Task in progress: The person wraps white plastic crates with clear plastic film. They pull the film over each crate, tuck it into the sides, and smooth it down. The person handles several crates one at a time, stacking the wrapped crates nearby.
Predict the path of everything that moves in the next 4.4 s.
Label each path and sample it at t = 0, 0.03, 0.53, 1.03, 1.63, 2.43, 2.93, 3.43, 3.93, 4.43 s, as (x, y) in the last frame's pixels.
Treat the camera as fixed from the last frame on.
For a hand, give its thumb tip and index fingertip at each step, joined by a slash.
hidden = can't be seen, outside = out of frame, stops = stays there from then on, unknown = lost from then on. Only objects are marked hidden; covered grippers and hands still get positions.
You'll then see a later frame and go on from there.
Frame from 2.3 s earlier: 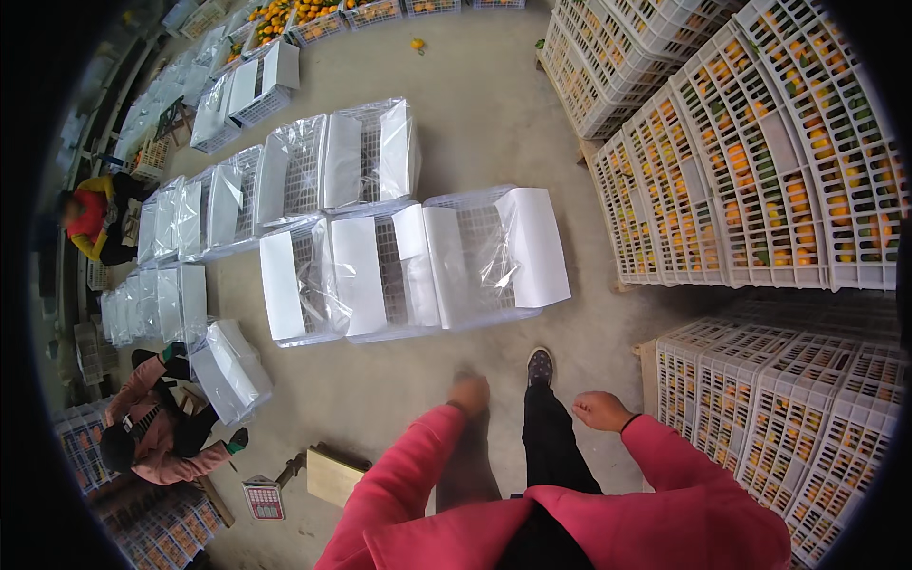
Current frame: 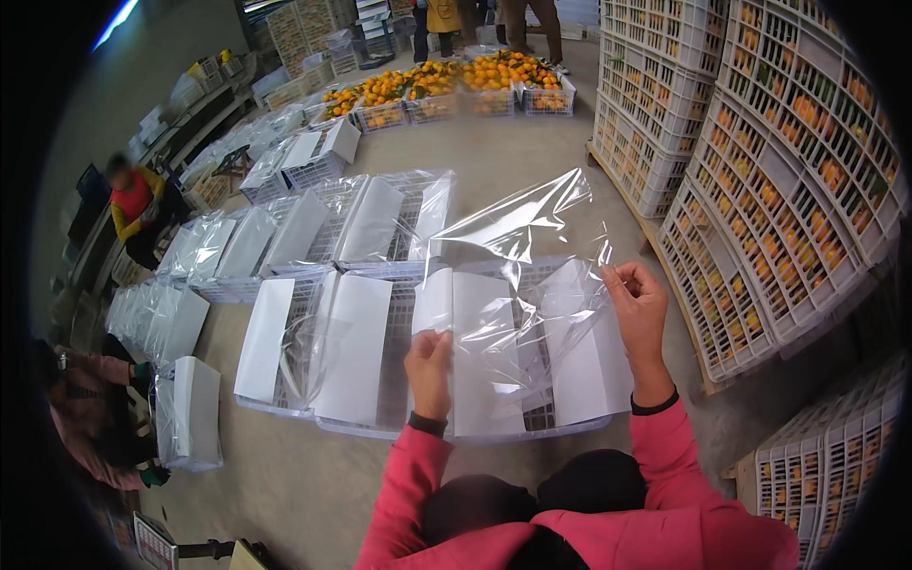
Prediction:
white plastic crate with paper lining: (530, 349) (530, 349) (530, 349) (530, 349) (530, 349) (530, 349) (530, 349) (528, 348) (570, 364) (570, 366)
clear plastic film sheet: (520, 282) (517, 274) (468, 288) (544, 250) (548, 359) (504, 311) (505, 269) (517, 326) (569, 349) (571, 341)
left hand: (453, 339)/(456, 344) (439, 334)/(443, 340) (372, 316)/(377, 316) (549, 325)/(529, 278) (503, 316)/(508, 333) (383, 318)/(377, 311) (395, 255)/(397, 260) (462, 337)/(462, 336) (501, 358)/(499, 356) (478, 299)/(479, 292)
right hand: (598, 275)/(604, 287) (607, 272)/(613, 284) (582, 302)/(581, 304) (522, 288)/(535, 305) (511, 297)/(522, 335) (611, 251)/(602, 242) (604, 218)/(603, 228) (575, 327)/(576, 328) (627, 351)/(626, 348) (660, 285)/(657, 288)

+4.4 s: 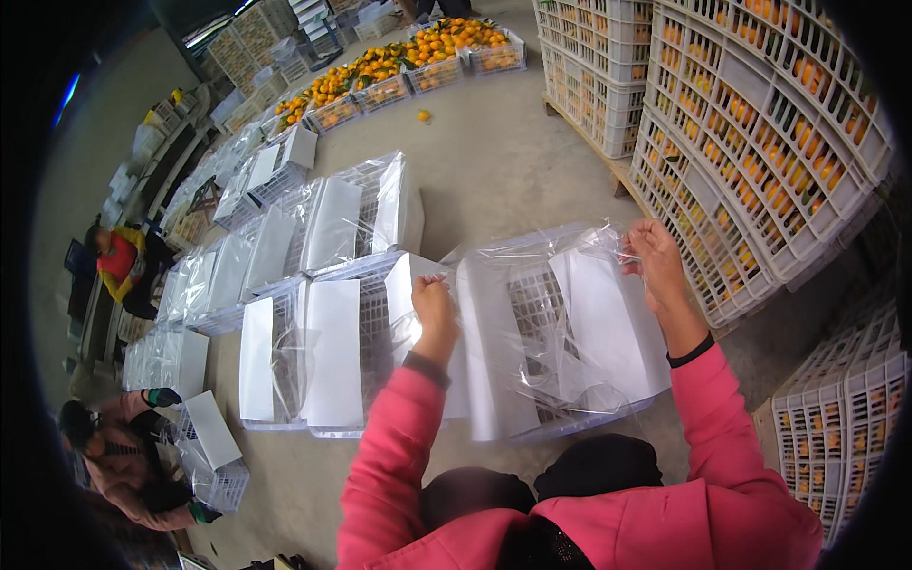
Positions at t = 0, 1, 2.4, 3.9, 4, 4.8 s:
clear plastic film sheet: (544, 306) (531, 285) (541, 318) (551, 324) (551, 324) (560, 342)
left hand: (436, 279)/(436, 271) (441, 251)/(446, 263) (467, 353)/(465, 354) (475, 407)/(475, 410) (475, 409)/(476, 412) (487, 448)/(486, 448)
right hand: (632, 229)/(629, 232) (594, 219)/(603, 226) (633, 242)/(625, 254) (652, 330)/(647, 336) (652, 330)/(647, 337) (676, 391)/(672, 396)

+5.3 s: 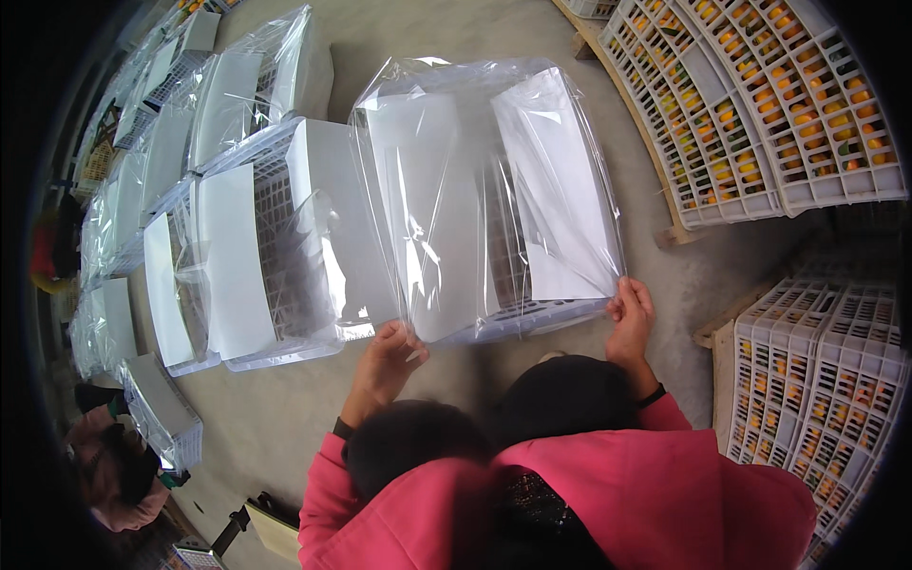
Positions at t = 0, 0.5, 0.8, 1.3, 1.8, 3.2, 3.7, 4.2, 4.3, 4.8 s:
left hand: (402, 329)/(404, 332) (412, 320)/(416, 325) (414, 317)/(418, 320) (414, 314)/(423, 301) (419, 304)/(425, 292) (473, 329)/(460, 332) (479, 328)/(465, 333) stops
right hand: (625, 280)/(621, 281) (627, 283)/(624, 286) (613, 291)/(611, 285) (607, 287)/(604, 279) (597, 281)/(592, 273) (522, 170)/(515, 136) (470, 138)/(451, 120) (493, 158)/(467, 133) (492, 159)/(470, 136) (435, 158)/(437, 143)

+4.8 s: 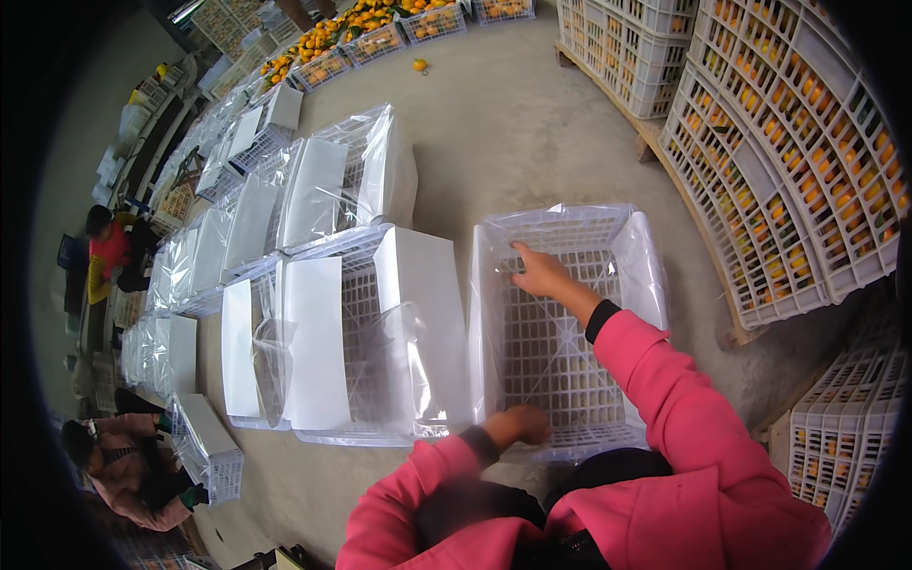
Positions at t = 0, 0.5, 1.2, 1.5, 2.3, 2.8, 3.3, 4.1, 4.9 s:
clear plastic film sheet: (564, 328) (565, 326) (565, 326) (563, 326) (563, 339) (566, 349) (567, 345) (572, 339) (568, 333)
left hand: (551, 432)/(536, 433) (551, 436)/(534, 437) (551, 435)/(537, 432) (551, 433)/(535, 432) (529, 467)/(527, 447) (542, 466)/(536, 443) (543, 465)/(559, 438) (550, 465)/(560, 439) (519, 451)/(503, 450)
right hand: (515, 272)/(516, 256) (504, 277)/(504, 272) (538, 257)/(535, 254) (586, 258)/(589, 249) (685, 400)/(689, 393) (580, 422)/(582, 416) (581, 429)/(584, 421) (626, 393)/(624, 387) (514, 363)/(510, 348)

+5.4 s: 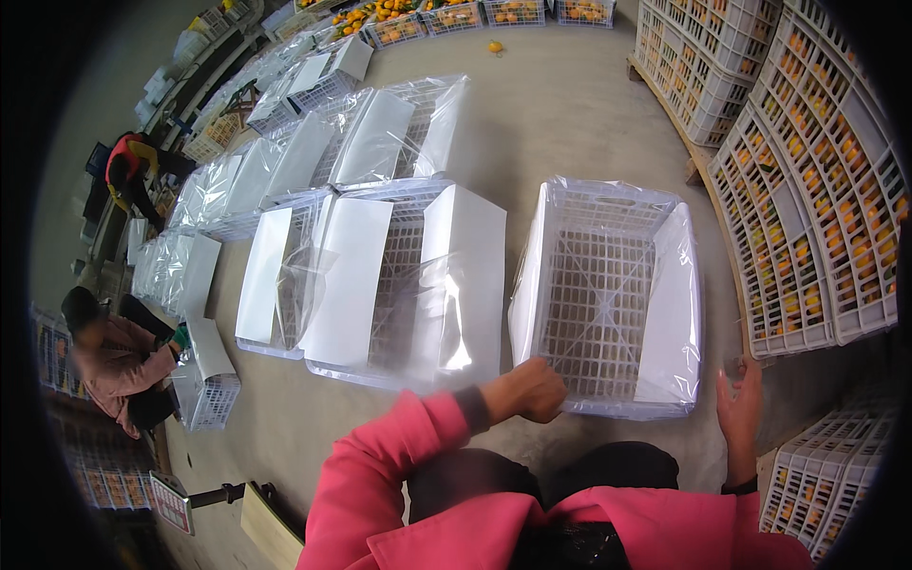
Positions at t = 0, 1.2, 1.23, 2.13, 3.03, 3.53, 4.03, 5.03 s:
white plastic crate with paper lining: (610, 299) (583, 188) (579, 181) (525, 133) stops
clear plastic film sheet: (610, 296) (583, 182) (579, 175) (524, 125) stops
white plastic crate with paper lining: (402, 285) (402, 285) (402, 285) (402, 285) (489, 325) (510, 322) stops
clear plastic film sheet: (435, 318) (435, 318) (435, 318) (431, 326) (518, 362) (553, 352) (506, 341) (523, 363)
left hand: (551, 402)/(538, 400) (441, 382)/(440, 369) (438, 383)/(438, 370) (424, 391)/(424, 377) (418, 387)/(402, 371) (483, 368)/(456, 317) (452, 332)/(449, 327) (518, 372)/(504, 361)
right hand: (723, 373)/(740, 363) (610, 246)/(603, 257) (604, 236)/(596, 247) (466, 267)/(459, 262) (590, 393)/(581, 385) (583, 350)/(582, 334) (562, 320)/(553, 326) (502, 336)/(507, 339)

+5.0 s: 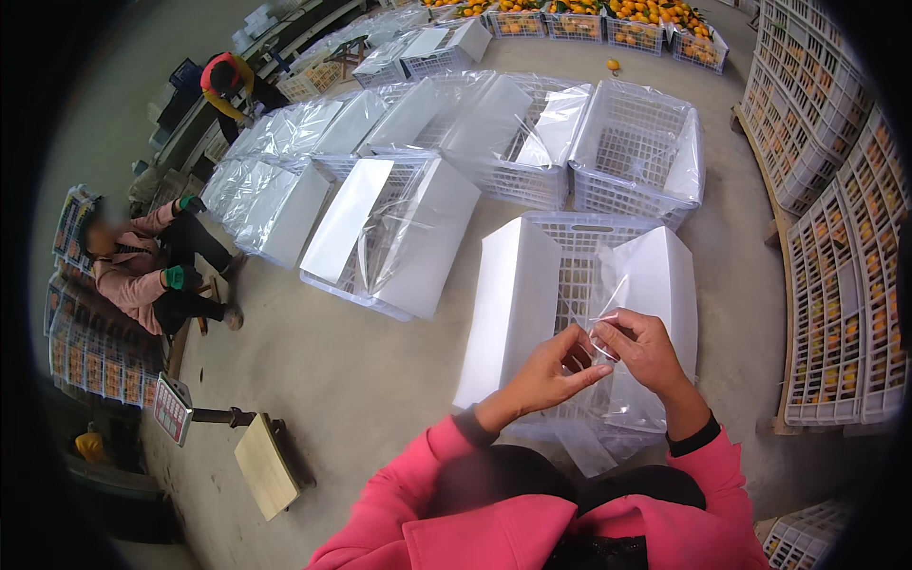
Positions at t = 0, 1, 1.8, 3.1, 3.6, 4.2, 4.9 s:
clear plastic film sheet: (601, 363) (597, 319) (609, 301) (589, 305) (582, 277) (594, 255) (595, 273)
left hand: (601, 368)/(588, 356) (531, 305)/(526, 301) (536, 304)/(533, 296) (499, 255)/(501, 259) (502, 213)/(505, 221) (491, 283)/(494, 260) (492, 305)/(488, 301)
right hand: (599, 330)/(599, 335) (642, 291)/(652, 305) (706, 261)/(701, 252) (675, 261)/(682, 267) (659, 219)/(661, 228) (671, 268)/(670, 244) (678, 289)/(682, 285)

